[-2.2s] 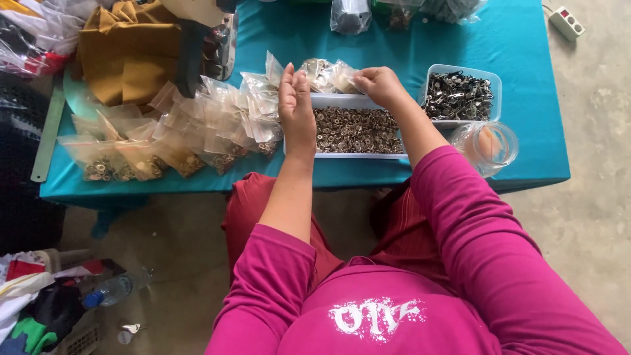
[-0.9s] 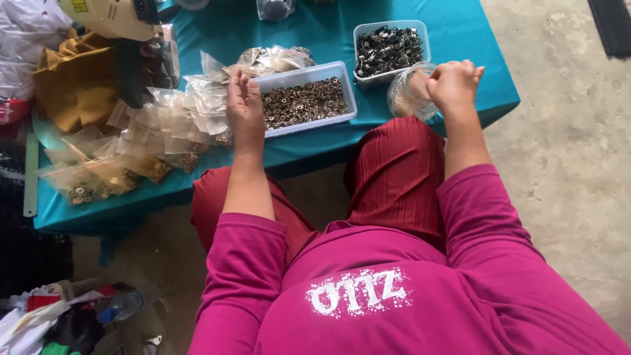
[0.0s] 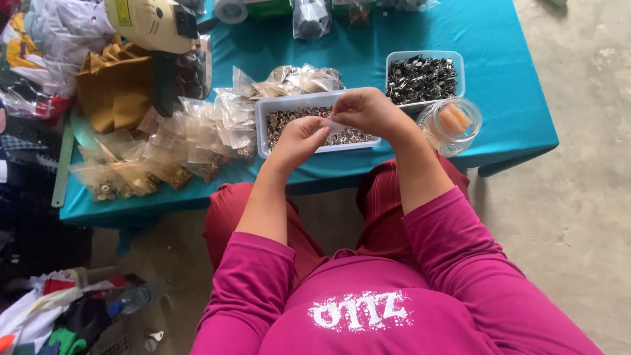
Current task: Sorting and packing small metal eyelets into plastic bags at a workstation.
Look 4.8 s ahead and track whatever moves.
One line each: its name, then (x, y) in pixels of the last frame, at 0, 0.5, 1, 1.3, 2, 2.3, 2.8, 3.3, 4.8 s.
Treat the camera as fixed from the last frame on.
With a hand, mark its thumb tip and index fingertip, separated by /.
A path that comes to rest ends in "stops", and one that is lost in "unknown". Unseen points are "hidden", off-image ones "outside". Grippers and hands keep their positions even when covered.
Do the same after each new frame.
small clear zip bag: (333, 124) (324, 113) (330, 124) (321, 121) (318, 128) (324, 126) (320, 128) (318, 127) (325, 141)
left hand: (330, 131)/(334, 126) (322, 111)/(323, 115) (327, 119)/(332, 116) (318, 115)/(320, 120) (319, 118)/(317, 123) (318, 113)/(323, 115) (318, 113)/(318, 118) (319, 115)/(316, 120) (335, 131)/(337, 136)
right hand: (335, 120)/(332, 116) (336, 103)/(330, 89) (335, 116)/(334, 112) (324, 108)/(318, 101) (320, 115)/(317, 114) (324, 107)/(322, 108) (322, 111)/(322, 113) (325, 113)/(326, 115) (336, 107)/(332, 147)

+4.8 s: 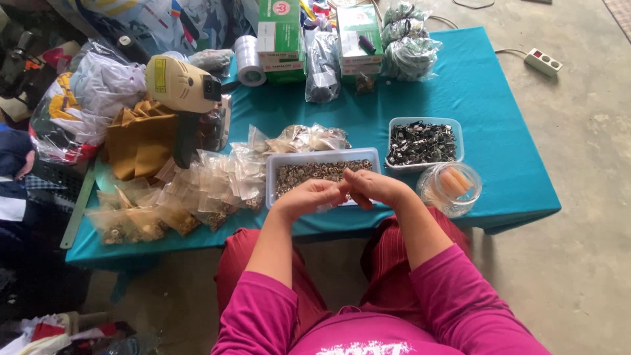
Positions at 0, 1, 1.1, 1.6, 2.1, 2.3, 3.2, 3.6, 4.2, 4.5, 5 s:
small clear zip bag: (332, 200) (304, 164) (303, 164) (308, 166) (311, 168) (313, 170) (321, 175) stops
handful of metal eyelets: hidden hidden hidden (340, 181) (336, 176) (335, 172) (334, 167) stops
left hand: (342, 191)/(344, 196) (312, 162)/(304, 144) (312, 163)/(303, 144) (324, 172)/(309, 150) (324, 176)/(311, 154) (326, 179)/(316, 158) (331, 182)/(324, 162) stops
right hand: (343, 169)/(339, 205) (332, 201)/(327, 178) (333, 199)/(329, 183) (343, 187)/(335, 181) (338, 174)/(335, 165) (339, 170)/(334, 159) (336, 170)/(331, 156) stops

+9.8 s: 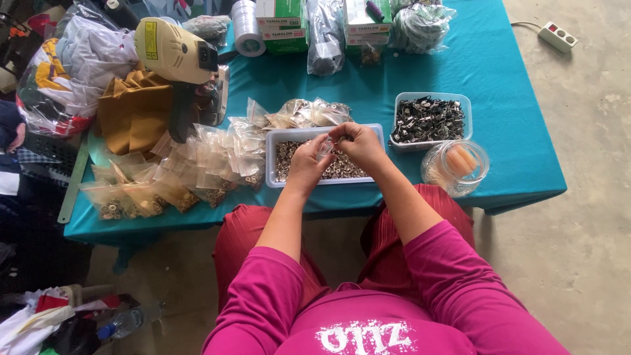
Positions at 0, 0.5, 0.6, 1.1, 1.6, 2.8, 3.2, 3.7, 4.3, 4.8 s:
small clear zip bag: (324, 148) (324, 149) (324, 149) (324, 150) (324, 151) (323, 152) (323, 152) (310, 142) (313, 143) (319, 148)
left hand: (335, 156)/(330, 135) (334, 155)/(331, 135) (334, 155)/(331, 135) (334, 155)/(330, 135) (335, 156)/(331, 136) (333, 154)/(329, 147) (336, 155)/(328, 148) (323, 144)/(311, 128) (326, 149)/(314, 130) (332, 156)/(321, 134)
right hand: (336, 146)/(329, 134) (334, 144)/(324, 137) (334, 144)/(325, 137) (332, 146)/(323, 137) (333, 145)/(323, 137) (330, 144)/(316, 137) (332, 138)/(315, 134) (332, 168)/(322, 154) (347, 161)/(338, 161) (346, 146)/(340, 135)

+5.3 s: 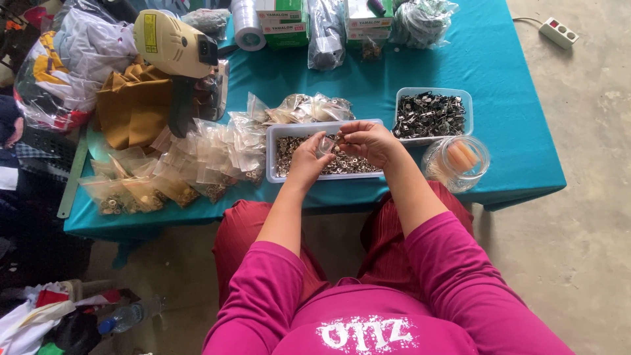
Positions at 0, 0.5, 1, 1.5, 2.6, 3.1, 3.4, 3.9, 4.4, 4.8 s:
right hand: (346, 139)/(342, 127) (344, 141)/(339, 129) (340, 144)/(334, 132) (336, 143)/(332, 131) (335, 142)/(330, 130) (336, 142)/(328, 132) (338, 144)/(327, 134) (336, 143)/(326, 134) (339, 143)/(325, 129) (339, 142)/(321, 134)

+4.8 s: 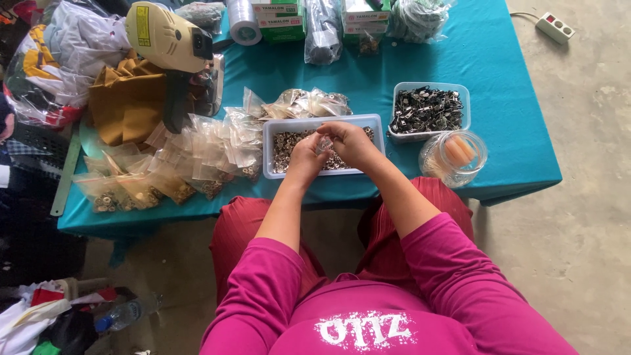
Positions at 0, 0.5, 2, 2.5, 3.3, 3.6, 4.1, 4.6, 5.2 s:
small clear zip bag: (323, 145) (318, 134) (364, 86) (349, 110) stops
small amber-tinted zip bag: hidden hidden hidden hidden (451, 153) (460, 147) (446, 132) (343, 174) (324, 146)
left hand: (332, 151)/(330, 130) (330, 141)/(323, 119) (316, 136)/(307, 122) (316, 135)/(308, 122) (325, 138)/(318, 124) (327, 139)/(320, 125) (340, 142)/(334, 121) (349, 153)/(358, 152) (323, 135)/(323, 140)
right hand: (337, 139)/(318, 130) (350, 132)/(333, 122) (372, 85)/(366, 84) (355, 110)/(354, 103) (452, 156)/(452, 151) (478, 142)/(470, 142) (458, 133)/(457, 130) (351, 153)/(351, 150) (337, 136)/(334, 120)

